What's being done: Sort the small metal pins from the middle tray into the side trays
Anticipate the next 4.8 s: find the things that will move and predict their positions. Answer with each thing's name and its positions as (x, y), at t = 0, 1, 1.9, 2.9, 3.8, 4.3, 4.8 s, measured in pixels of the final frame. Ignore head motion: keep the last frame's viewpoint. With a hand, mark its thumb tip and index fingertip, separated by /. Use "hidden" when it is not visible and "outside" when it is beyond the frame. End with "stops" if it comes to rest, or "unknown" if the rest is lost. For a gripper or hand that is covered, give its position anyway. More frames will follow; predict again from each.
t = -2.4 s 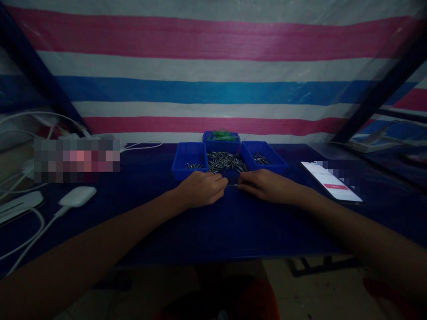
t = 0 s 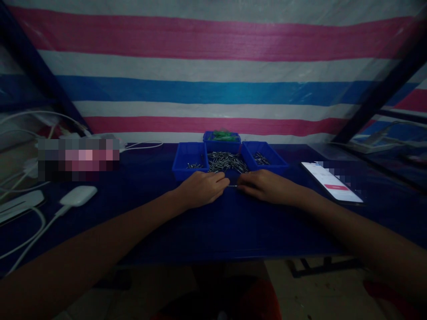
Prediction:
right hand: (242, 189)/(240, 191) (239, 185)/(247, 190) (240, 187)/(245, 193) (241, 189)/(243, 194) (241, 193)/(237, 190) (257, 158)/(257, 155) (242, 187)/(238, 181)

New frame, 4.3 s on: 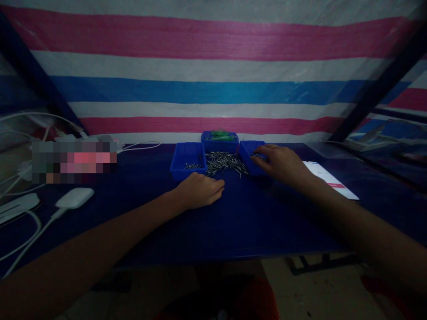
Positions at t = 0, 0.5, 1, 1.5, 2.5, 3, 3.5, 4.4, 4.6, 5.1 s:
left hand: (222, 190)/(216, 190) (221, 191)/(216, 190) (223, 192)/(217, 191) (225, 196)/(219, 195) (230, 192)/(230, 189) (228, 196)/(230, 193) (226, 192)/(224, 189) (230, 191)/(231, 188) (231, 195)/(235, 193) (229, 193)/(226, 190)
right hand: (254, 158)/(254, 154) (240, 187)/(236, 180) (240, 191)/(228, 192) (239, 195)/(228, 195) (238, 192)/(239, 196) (237, 195)/(237, 196) stops

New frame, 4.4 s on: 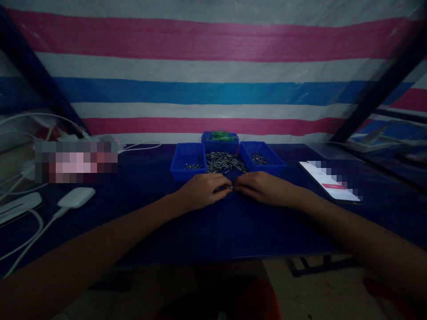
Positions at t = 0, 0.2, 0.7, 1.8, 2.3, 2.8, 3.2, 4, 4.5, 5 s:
left hand: (230, 191)/(231, 188) (231, 195)/(235, 193) (229, 193)/(226, 191) (223, 188)/(220, 188) stops

